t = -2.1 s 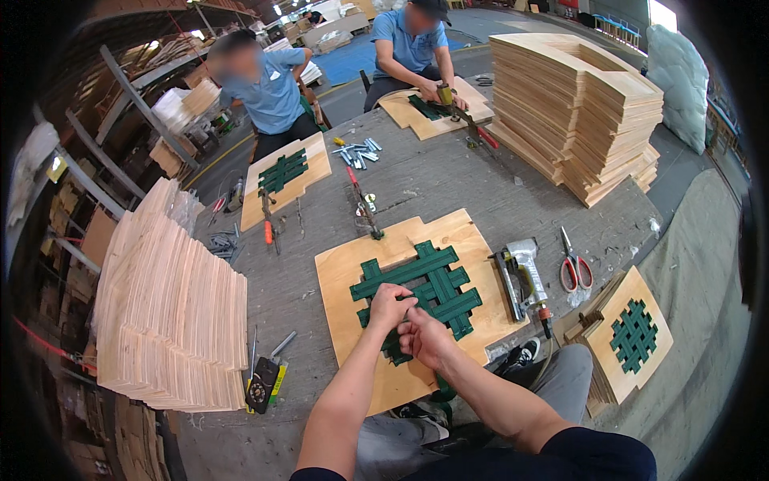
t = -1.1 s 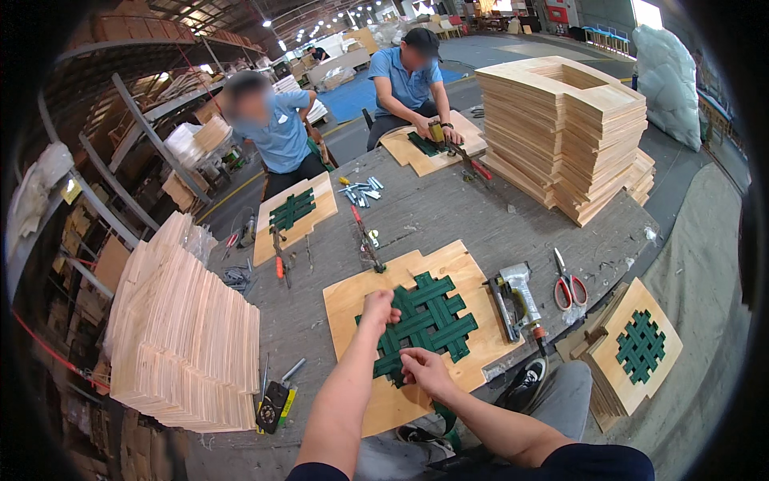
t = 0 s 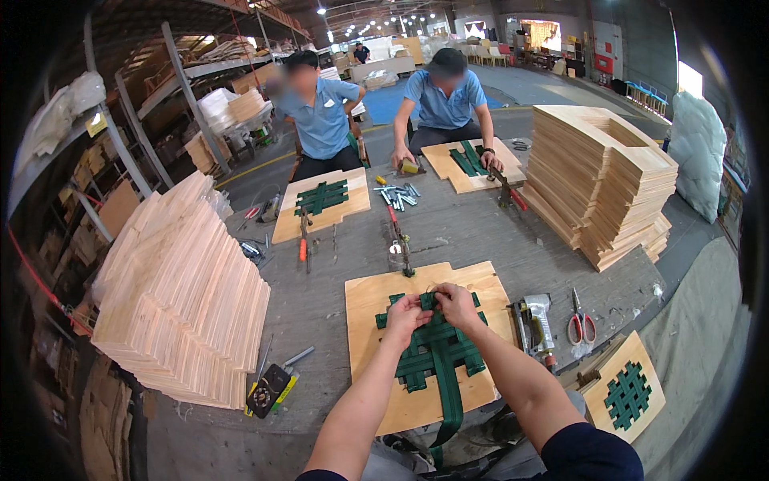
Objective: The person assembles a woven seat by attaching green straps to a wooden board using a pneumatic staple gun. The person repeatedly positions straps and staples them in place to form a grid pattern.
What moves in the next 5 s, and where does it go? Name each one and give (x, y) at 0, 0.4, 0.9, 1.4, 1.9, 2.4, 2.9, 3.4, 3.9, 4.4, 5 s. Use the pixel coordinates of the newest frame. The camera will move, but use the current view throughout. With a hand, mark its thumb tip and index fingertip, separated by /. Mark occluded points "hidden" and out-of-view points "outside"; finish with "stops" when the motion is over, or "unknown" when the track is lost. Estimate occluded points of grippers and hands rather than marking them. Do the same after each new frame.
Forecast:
silver pneumatic staple gun: (535, 322) (535, 322) (535, 322) (535, 322) (535, 322) (535, 322) (535, 322) (535, 322) (535, 322) (531, 319) (494, 306)
left hand: (422, 302)/(424, 297) (420, 298)/(423, 301) (426, 310)/(423, 303) (420, 320)/(416, 307) (436, 316)/(425, 297) stops
right hand: (435, 293)/(433, 290) (438, 301)/(435, 294) (438, 306)/(437, 302) (429, 290)/(431, 289) (428, 290)/(432, 288) (441, 270)/(443, 270) (430, 290)/(432, 289) (434, 287)/(437, 282) (579, 307)/(581, 305) (533, 324)/(542, 324) (490, 291)/(499, 296)

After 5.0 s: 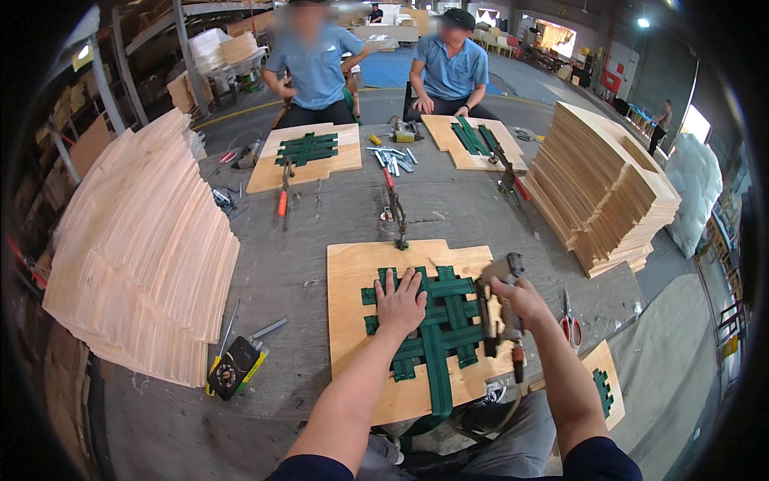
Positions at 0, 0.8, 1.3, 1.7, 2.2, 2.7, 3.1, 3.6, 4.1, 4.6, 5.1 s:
silver pneumatic staple gun: (501, 298) (437, 273) (434, 275) (430, 276) (434, 276) (460, 287) (547, 319) stops
left hand: (423, 292)/(416, 271) (423, 294)/(415, 270) (417, 290)/(415, 277) (415, 293)/(412, 284) (415, 291)/(412, 282) (418, 290)/(415, 284) (433, 375)/(433, 360) (405, 428)/(404, 423) (415, 438)/(415, 429) outside outside
right hand: (492, 280)/(496, 286) (420, 260)/(427, 265) (417, 263)/(425, 270) (413, 267)/(420, 272) (418, 267)/(427, 271) (450, 264)/(453, 267) (554, 283)/(549, 293) (545, 284)/(540, 294) (538, 330)/(538, 320) (332, 461)/(327, 456) (326, 476)/(317, 471)

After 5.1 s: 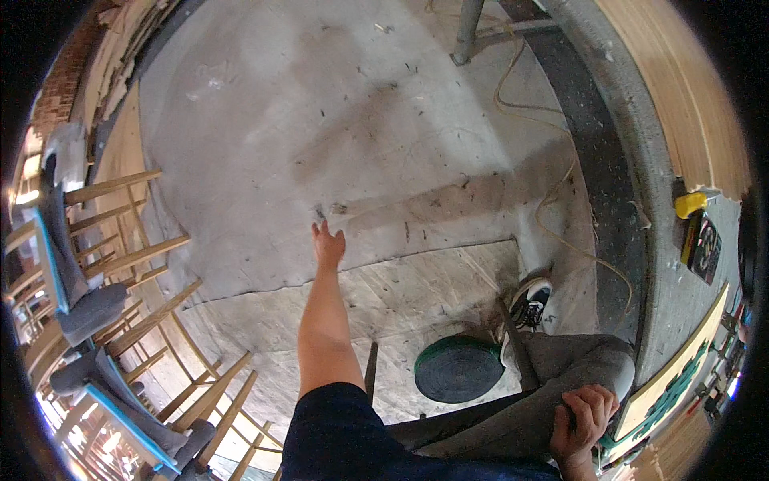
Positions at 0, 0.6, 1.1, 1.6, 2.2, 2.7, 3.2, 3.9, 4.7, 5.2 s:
long green webbing strap: (633, 430) (633, 430) (633, 430) (633, 430) (633, 430) (633, 430) (633, 430) (633, 430) (633, 430) (621, 416)
small strip of metal staples: (320, 214) (319, 215) (572, 304) (643, 474) hidden (736, 296) stops
left hand: (343, 227)/(322, 214) (336, 220)/(323, 212) (528, 330)/(545, 301) (606, 476)/(636, 457) (669, 347)/(689, 319) (660, 358)/(679, 332) (662, 365)/(678, 335) (663, 354)/(684, 325) (606, 432)/(614, 403) (593, 427)/(590, 407)
right hand: (564, 409)/(570, 399) (559, 413)/(565, 404) (565, 408)/(579, 399) (645, 455)/(639, 449) unknown

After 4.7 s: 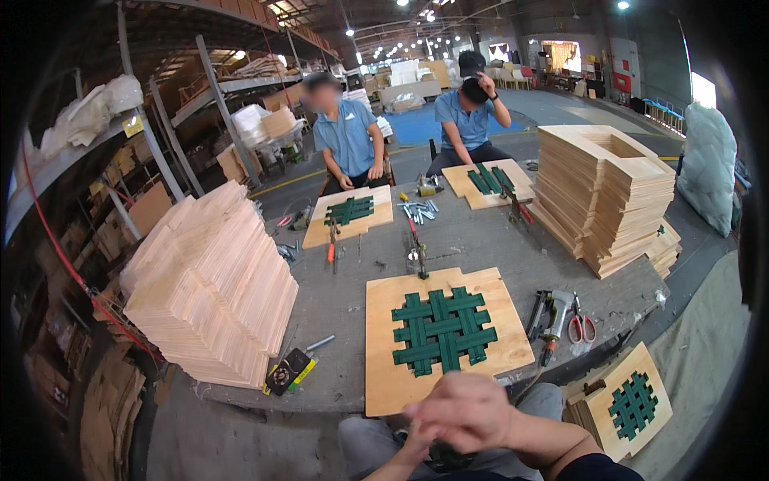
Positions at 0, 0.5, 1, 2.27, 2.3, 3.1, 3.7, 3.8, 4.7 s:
long green webbing strap: (449, 358) (455, 385) (458, 381) (455, 359) (454, 355) (455, 351) (456, 383) stops
left hand: (441, 411)/(435, 400) (460, 413)/(458, 412) (466, 409)/(471, 416) (447, 398)/(461, 367) (447, 395)/(461, 365) (446, 388)/(460, 366) (445, 396)/(459, 370) (444, 402)/(458, 377) (446, 403)/(462, 377)
right hand: (427, 425)/(411, 410) (505, 419)/(494, 431) (489, 413)/(484, 417) (453, 370)/(447, 382) (454, 368)/(448, 381) (451, 381)/(450, 376) (454, 398)/(451, 409) (454, 404)/(449, 415) (459, 412)/(454, 426)

